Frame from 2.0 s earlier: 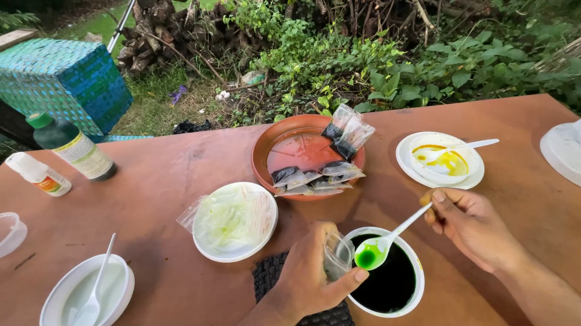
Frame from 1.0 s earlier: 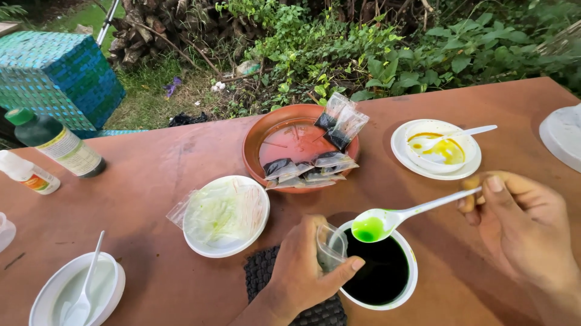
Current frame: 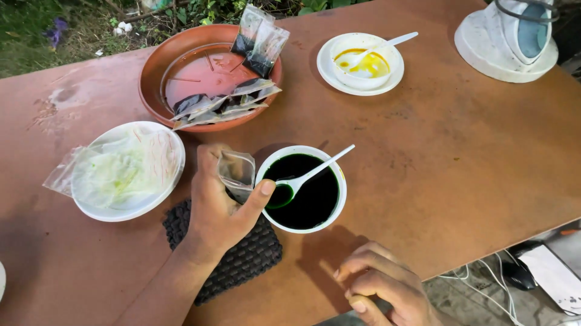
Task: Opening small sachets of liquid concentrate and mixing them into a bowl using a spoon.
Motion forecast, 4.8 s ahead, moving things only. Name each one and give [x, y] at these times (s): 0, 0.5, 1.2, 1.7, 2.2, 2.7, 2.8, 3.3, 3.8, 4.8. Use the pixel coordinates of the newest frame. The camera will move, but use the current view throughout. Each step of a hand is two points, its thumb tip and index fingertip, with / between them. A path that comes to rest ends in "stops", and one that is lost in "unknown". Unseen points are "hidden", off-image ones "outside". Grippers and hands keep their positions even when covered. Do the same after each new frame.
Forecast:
white plastic spoon: [305, 177] [305, 177] [305, 177] [305, 178] [311, 162] [330, 136] [330, 132] [310, 166] [303, 181] [318, 148]
small clear zip bag: [237, 176] [236, 177] [241, 179] [246, 177] [253, 180] [263, 186] [265, 185] [269, 189] [272, 187] [241, 175]
left hand: [270, 182]/[235, 162] [270, 184]/[236, 166] [274, 187]/[239, 164] [277, 190]/[243, 163] [283, 194]/[247, 164] [291, 200]/[257, 169] [292, 200]/[260, 168] [298, 202]/[264, 171] [302, 203]/[265, 170] [267, 182]/[246, 166]
right hand: [356, 298]/[353, 297] [342, 303]/[356, 298] [338, 153]/[343, 124] [342, 146]/[340, 151] [354, 114]/[341, 121] [388, 87]/[376, 95] [392, 82]/[379, 94] [384, 144]/[371, 140] [356, 195]/[340, 186] [354, 105]/[343, 121]

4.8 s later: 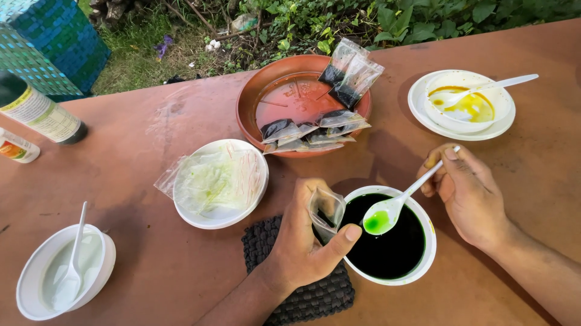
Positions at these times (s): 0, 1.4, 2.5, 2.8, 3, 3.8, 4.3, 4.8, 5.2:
white plastic spoon: [405, 195] [433, 182] [411, 191] [404, 196] [403, 200] [408, 198] [428, 188] [419, 201] [421, 181]
small clear zip bag: [326, 215] [343, 224] [332, 218] [333, 219] [333, 220] [335, 221] [344, 227] [345, 231] [343, 226]
left hand: [355, 229]/[330, 204] [374, 247]/[341, 210] [362, 231]/[336, 210] [361, 234]/[336, 210] [364, 234]/[335, 212] [365, 235]/[336, 213] [373, 245]/[341, 212] [375, 248]/[341, 208] [371, 243]/[339, 211]
right hand: [448, 151]/[432, 166] [495, 141]/[479, 153] [455, 157]/[442, 165] [445, 162]/[429, 170] [437, 164]/[419, 177] [445, 161]/[428, 172] [475, 152]/[468, 158] [485, 193]/[451, 189] [499, 160]/[467, 161]

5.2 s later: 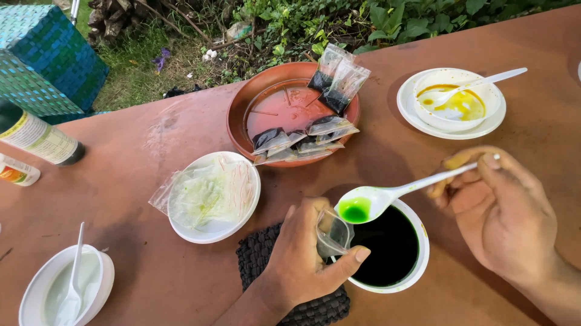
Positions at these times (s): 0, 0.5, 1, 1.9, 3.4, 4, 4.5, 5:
white plastic spoon: [401, 190] [393, 198] [390, 206] [409, 190] [379, 193] [383, 201] [427, 174] [389, 195]
small clear zip bag: [333, 235] [329, 233] [328, 234] [333, 235] [316, 224] [319, 223] [319, 218] [320, 213]
left hand: [361, 252]/[329, 220] [358, 247]/[328, 218] [357, 249]/[329, 220] [365, 252]/[327, 219] [354, 223]/[314, 230] [354, 233]/[322, 215] unknown
right hand: [485, 161]/[453, 164] [438, 161]/[419, 173] [427, 166]/[410, 181] [483, 157]/[462, 163] [426, 154]/[407, 171] [424, 157]/[412, 178] [434, 150]/[420, 170] [435, 159]/[412, 179]

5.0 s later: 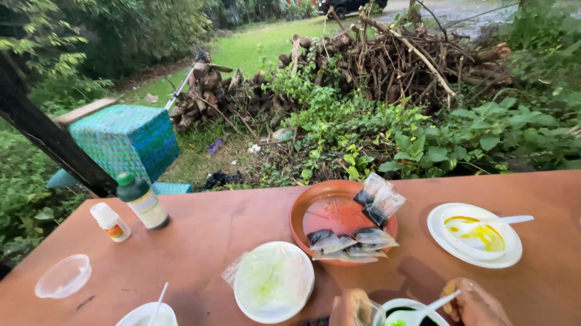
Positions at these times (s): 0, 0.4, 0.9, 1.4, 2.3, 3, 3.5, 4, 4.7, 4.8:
white plastic spoon: [425, 311] [426, 311] [429, 317] [439, 310] [443, 302] [436, 322] outside [438, 325] [443, 313] [442, 318]
small clear zip bag: [369, 314] [373, 325] outside outside outside [348, 314] [366, 323] outside outside outside
left hand: [369, 315]/[370, 318] outside/[369, 321] outside/[374, 321] outside/[380, 316] outside/[379, 313] [370, 324]/[354, 309] outside/[367, 316] outside/[377, 319] outside/[379, 321] outside/[380, 322]
right hand: [466, 283]/[446, 299] [470, 284]/[450, 296] [465, 283]/[449, 301] [489, 281]/[472, 293] [508, 290]/[481, 293] [474, 280]/[464, 304] [470, 289]/[452, 310] [480, 285]/[463, 305] [508, 289]/[485, 298] [505, 295]/[484, 303]

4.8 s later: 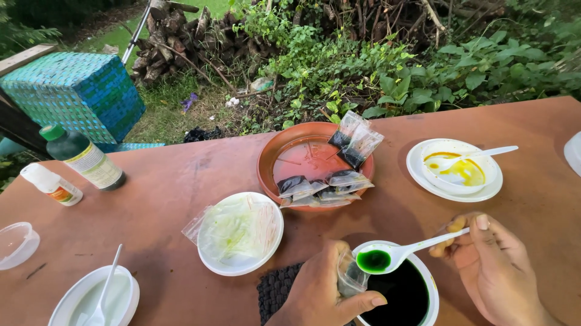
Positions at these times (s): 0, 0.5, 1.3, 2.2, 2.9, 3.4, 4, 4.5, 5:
white plastic spoon: [410, 248] [399, 265] [404, 254] [401, 261] [413, 242] [403, 257] [405, 240] [402, 251] [401, 256]
small clear zip bag: [352, 276] [353, 281] [345, 270] [346, 272] [350, 272] [350, 278] [327, 255] [319, 257] [338, 267]
left hand: [379, 298]/[346, 258] [381, 299]/[348, 251] [372, 289]/[343, 255] [372, 291]/[344, 258] [377, 293]/[344, 258] [380, 291]/[344, 254] [351, 259]/[328, 248] [342, 261]/[330, 252] [360, 272]/[339, 254]
right hand: [477, 220]/[454, 230] [478, 263]/[442, 259] [445, 215]/[439, 234] [439, 219]/[426, 238] [475, 212]/[452, 222] [469, 248]/[443, 248] [461, 213]/[442, 221] [444, 218]/[437, 235] [439, 220]/[435, 238]

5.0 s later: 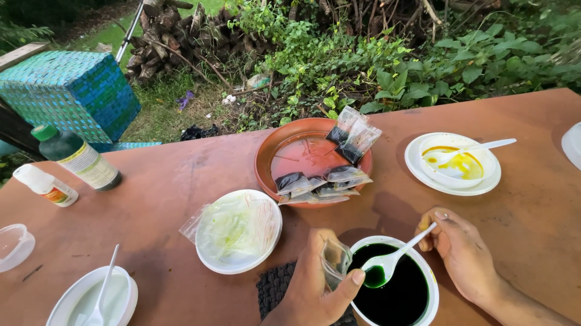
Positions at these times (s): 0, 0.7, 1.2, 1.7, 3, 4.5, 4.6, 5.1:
white plastic spoon: [399, 253] [415, 242] [398, 255] [406, 248] hidden outside stops
small clear zip bag: [336, 264] [351, 274] [350, 277] [291, 260] [319, 229] [321, 186] [319, 191] [321, 194]
left hand: [358, 270]/[337, 252] [376, 286]/[346, 260] [378, 290]/[345, 253] [292, 246]/[296, 234] [259, 169]/[331, 189] [310, 158]/[310, 162] [310, 157]/[312, 160] [314, 160]/[317, 166]
right hand: [437, 216]/[433, 233] [478, 212]/[459, 227] [471, 242]/[439, 243] [450, 206]/[439, 224] [426, 216]/[429, 193] [350, 145]/[348, 169] [345, 148]/[343, 172] [334, 154]/[334, 166]

